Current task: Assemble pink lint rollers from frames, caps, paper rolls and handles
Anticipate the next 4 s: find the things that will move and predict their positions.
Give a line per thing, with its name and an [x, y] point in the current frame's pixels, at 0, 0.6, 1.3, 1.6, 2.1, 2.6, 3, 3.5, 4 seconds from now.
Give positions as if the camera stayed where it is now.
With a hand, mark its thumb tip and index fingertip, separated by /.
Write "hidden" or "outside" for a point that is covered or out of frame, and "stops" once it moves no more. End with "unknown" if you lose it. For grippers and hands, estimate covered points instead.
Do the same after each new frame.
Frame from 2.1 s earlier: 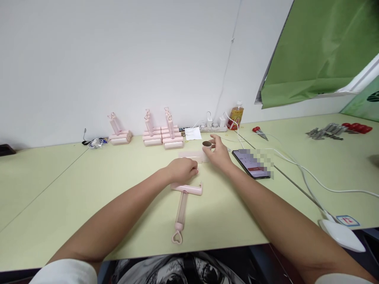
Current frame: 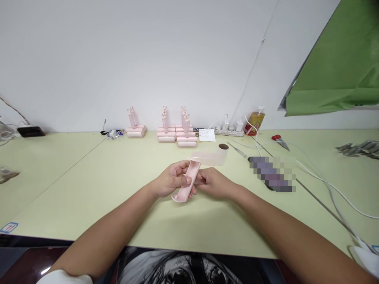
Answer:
pink roller frame: [187, 181] [182, 172] [205, 164] [207, 168] [207, 166] [209, 166] [209, 166] [205, 166] [205, 166]
translucent handle tube: [199, 180] [200, 173] [192, 194] [190, 196] [192, 191] [192, 191] [194, 187] [194, 185] [189, 177]
left hand: [194, 181]/[198, 170] [192, 170]/[190, 162] [201, 160]/[201, 163] [203, 165]/[202, 165] [203, 167]/[202, 164] [208, 161]/[211, 156] [210, 164]/[214, 156] [208, 157]/[211, 153] [183, 177]/[184, 174]
right hand: [197, 185]/[197, 188] [200, 176]/[206, 180] [197, 194]/[196, 193] [196, 196]/[195, 193] [197, 191]/[196, 188] [198, 191]/[194, 187] [198, 188]/[195, 184] [200, 185]/[194, 180] [192, 182]/[194, 180]

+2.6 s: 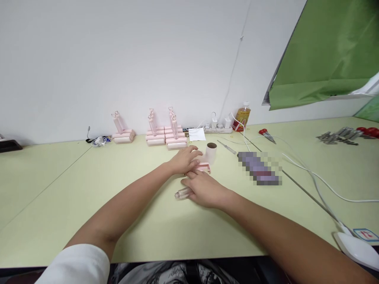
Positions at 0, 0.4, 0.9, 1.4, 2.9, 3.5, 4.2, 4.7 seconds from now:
translucent handle tube: [185, 193] [187, 189] [187, 187] [180, 180] [190, 178] [175, 165] [217, 143] [215, 143]
pink heart-loop handle cap: hidden hidden hidden hidden [186, 170] [192, 165] [217, 138] [218, 137]
left hand: [199, 161]/[201, 156] [200, 164]/[204, 156] [197, 157]/[201, 153] [172, 181]/[174, 178] [171, 169]/[169, 173] [169, 167]/[164, 166] [183, 187]/[183, 185] [183, 188]/[183, 187]
right hand: [190, 193]/[187, 189] [190, 190]/[187, 186] [191, 187]/[186, 182] [183, 185]/[185, 183] [185, 173]/[189, 181] [191, 165]/[189, 172] [217, 141]/[215, 141] [216, 140]/[213, 139]

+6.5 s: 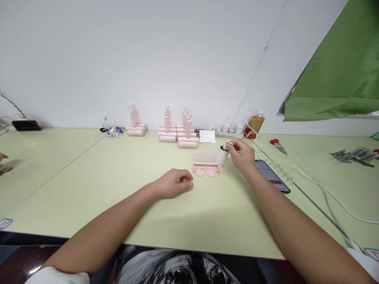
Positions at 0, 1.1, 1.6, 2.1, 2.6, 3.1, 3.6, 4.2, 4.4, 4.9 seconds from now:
translucent roller cover: [136, 133] [136, 133] [135, 131] [134, 129] [181, 168] [178, 151] [177, 158] stops
pink roller frame: [136, 129] [136, 129] [136, 128] [134, 124] [176, 161] [141, 147] [146, 148] [194, 169] [191, 184] [192, 202]
white paper roll: hidden hidden hidden hidden [179, 169] [151, 148] [160, 153] [206, 168] [197, 180] [194, 193]
translucent handle tube: [133, 119] [133, 119] [133, 117] [130, 117] [159, 149] [129, 146] [131, 145] [179, 170] [174, 198] [185, 225]
pink heart-loop handle cap: [130, 110] [130, 110] [131, 109] [126, 109] [143, 135] [114, 144] [112, 139] [145, 191] [158, 212] [175, 256]
left hand: [193, 184]/[192, 184] [173, 153]/[173, 155] [146, 127]/[139, 123] [142, 127]/[138, 125] [169, 157]/[166, 155] [142, 142]/[138, 142] [151, 144]/[148, 144] [174, 169]/[174, 169] [179, 172]/[180, 165] [187, 191]/[180, 185]
right hand: [227, 144]/[226, 144] [185, 196]/[181, 200] [184, 198]/[180, 202] [184, 198]/[179, 201] [176, 172]/[179, 160] [177, 159]/[177, 152] [176, 154]/[172, 147] [197, 162]/[198, 155] [190, 177]/[186, 171] [190, 198]/[178, 181]

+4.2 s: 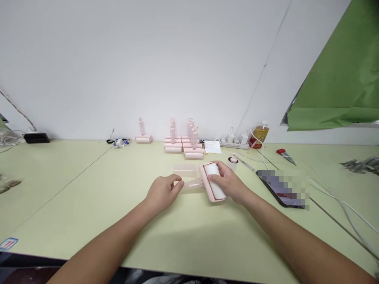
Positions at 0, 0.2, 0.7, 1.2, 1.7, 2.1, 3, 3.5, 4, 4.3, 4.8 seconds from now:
pink roller frame: [207, 184] [206, 201] [207, 221] [207, 217] [209, 218] [206, 218] [197, 215] [200, 214] stops
white paper roll: [215, 181] [207, 194] [204, 208] [203, 205] [204, 204] [201, 203] [197, 198] [197, 194] [194, 189] stops
translucent handle tube: [192, 185] [191, 217] [202, 248] [201, 245] [204, 246] [204, 246] [195, 244] [204, 243] stops
pink heart-loop handle cap: [163, 210] [178, 234] outside outside outside outside outside [210, 283] stops
left hand: [182, 182]/[182, 182] [189, 186]/[188, 178] [198, 206]/[189, 200] [196, 200]/[187, 197] [197, 205]/[188, 198] [195, 204]/[183, 197] [190, 198]/[180, 196] [190, 198]/[185, 189] [190, 193]/[186, 190] [187, 189]/[184, 185] [187, 188]/[180, 182]
right hand: [206, 174]/[206, 167] [200, 191]/[195, 185] [201, 214]/[187, 195] [205, 211]/[197, 206] [203, 213]/[198, 207] [201, 209]/[194, 206] [195, 201]/[191, 200] [200, 198]/[196, 189] [203, 198]/[197, 184] [206, 196]/[196, 185] [206, 195]/[198, 185]

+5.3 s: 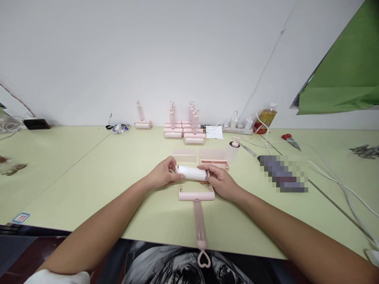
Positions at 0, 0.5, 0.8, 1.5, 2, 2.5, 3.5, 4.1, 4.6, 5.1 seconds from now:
pink roller frame: [197, 196] [197, 196] [197, 196] [197, 196] [197, 196] [197, 196] [195, 194] [195, 195] [196, 182] [195, 183]
white paper roll: [192, 173] [189, 170] [190, 169] [176, 151] [164, 152] stops
translucent handle tube: [200, 220] [200, 220] [200, 220] [200, 220] [200, 220] [200, 220] [198, 218] [198, 220] [203, 206] [205, 194]
pink heart-loop handle cap: [204, 254] [204, 254] [204, 254] [204, 254] [204, 254] [204, 254] [200, 250] [201, 253] [212, 227] hidden
round pink end cap: [207, 175] [206, 175] [205, 175] [201, 183] [199, 180] [194, 177] [192, 172] stops
left hand: [185, 177]/[176, 169] [183, 175]/[173, 170] [183, 172]/[180, 172] [168, 152]/[165, 153] [164, 151]/[161, 149] [165, 152]/[164, 149] [183, 173]/[185, 172] [187, 174]/[184, 182] [192, 189]/[182, 192] [193, 189]/[194, 190]
right hand: [206, 179]/[198, 169] [202, 177]/[197, 169] [202, 177]/[198, 167] [205, 176]/[200, 165] [201, 181]/[194, 176] [202, 188]/[189, 183] [192, 194]/[186, 182] [193, 195]/[185, 183] [216, 165]/[209, 157] [200, 204]/[198, 200]

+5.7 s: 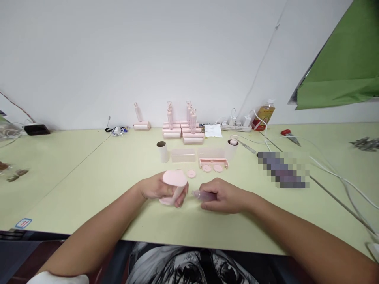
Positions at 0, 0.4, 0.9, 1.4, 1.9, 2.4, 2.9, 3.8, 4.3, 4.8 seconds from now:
pink roller frame: [175, 188] [183, 160] [185, 165] [186, 163] [182, 163] stops
translucent handle tube: [205, 196] [198, 195] [199, 196] [200, 194] [202, 192] [193, 186] [193, 189] [152, 131] [159, 142] hidden
pink heart-loop handle cap: hidden hidden hidden hidden hidden [200, 185] [201, 189] [209, 176] [207, 178] [206, 179]
left hand: [184, 193]/[184, 197] [181, 159]/[181, 160] [185, 163]/[184, 163] [192, 167]/[192, 156] [197, 195]/[199, 192] [196, 190]/[190, 189] [200, 195]/[192, 194] [157, 136]/[156, 132] [163, 144]/[158, 140] [168, 143]/[164, 140]
right hand: [202, 205]/[211, 203] [196, 204]/[196, 200] [197, 205]/[196, 200] [197, 204]/[196, 199] [197, 200]/[198, 197] [196, 186]/[200, 193] [201, 188]/[209, 196] [211, 176]/[214, 186] [208, 179]/[212, 186] [208, 180]/[211, 186]

